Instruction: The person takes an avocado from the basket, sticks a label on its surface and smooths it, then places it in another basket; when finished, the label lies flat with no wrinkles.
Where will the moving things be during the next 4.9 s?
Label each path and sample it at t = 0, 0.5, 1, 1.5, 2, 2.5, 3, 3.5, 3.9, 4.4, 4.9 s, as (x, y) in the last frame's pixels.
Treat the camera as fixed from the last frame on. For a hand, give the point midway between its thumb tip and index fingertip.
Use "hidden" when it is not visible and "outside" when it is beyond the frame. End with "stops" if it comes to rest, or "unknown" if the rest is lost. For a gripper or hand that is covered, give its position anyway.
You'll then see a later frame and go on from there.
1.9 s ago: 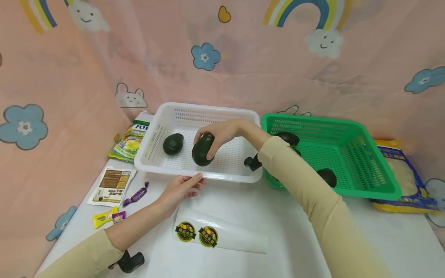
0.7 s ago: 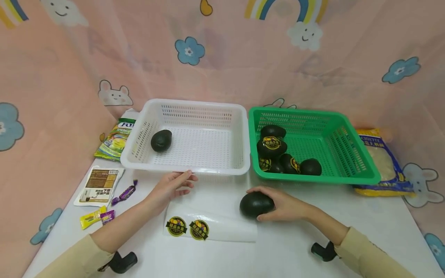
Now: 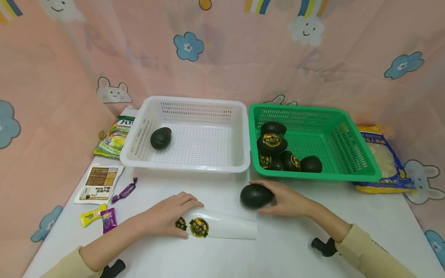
dark green avocado: (257, 196) (254, 190) (248, 202) (247, 202) (246, 201) (246, 201) (246, 201) (248, 201) stops
white label backing sheet: (211, 225) (214, 226) (216, 228) (226, 226) (229, 230) (236, 233) stops
round black and yellow label: (199, 227) (202, 225) (203, 227) (212, 226) (224, 230) (239, 214) (243, 199) (247, 202) stops
round black and yellow label: (180, 224) (183, 221) (185, 221) (190, 222) (198, 225) (201, 231) stops
left hand: (197, 221) (199, 222) (201, 224) (209, 226) (221, 227) (230, 219) (237, 200) (239, 204) (249, 201) (249, 203) (256, 207)
right hand: (255, 197) (254, 193) (248, 204) (243, 204) (236, 226) (247, 208) (256, 200) (260, 200) (254, 200) (253, 201) (284, 177)

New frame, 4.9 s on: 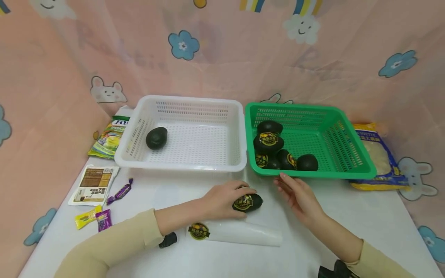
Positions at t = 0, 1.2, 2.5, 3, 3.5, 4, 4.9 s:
dark green avocado: (247, 202) (276, 143) (262, 123) stops
dark green avocado: (156, 138) (156, 138) (156, 138) (156, 138) (156, 138) (155, 139) (174, 141)
round black and yellow label: (243, 202) (275, 142) (258, 122) stops
left hand: (253, 207) (284, 146) (164, 131) (183, 184) (189, 171) stops
right hand: (280, 176) (283, 176) (277, 178) (236, 162) (174, 121) (158, 134) (172, 142)

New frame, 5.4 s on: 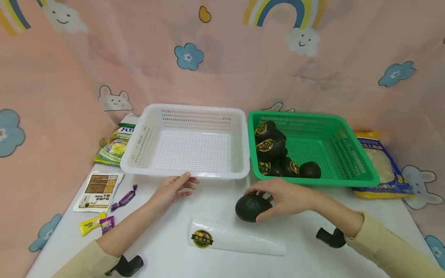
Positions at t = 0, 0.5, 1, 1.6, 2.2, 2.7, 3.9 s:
white label backing sheet: (236, 239) (236, 239) (241, 241) (251, 245) (255, 235) stops
round black and yellow label: (202, 239) (202, 239) (207, 234) (229, 224) (248, 206) (256, 207) (255, 208)
left hand: (195, 178) (208, 214) (208, 233) (219, 235) (243, 209) (249, 210) (262, 212)
right hand: (251, 206) (253, 212) (245, 213) (240, 222) (257, 202) (268, 206) (273, 193)

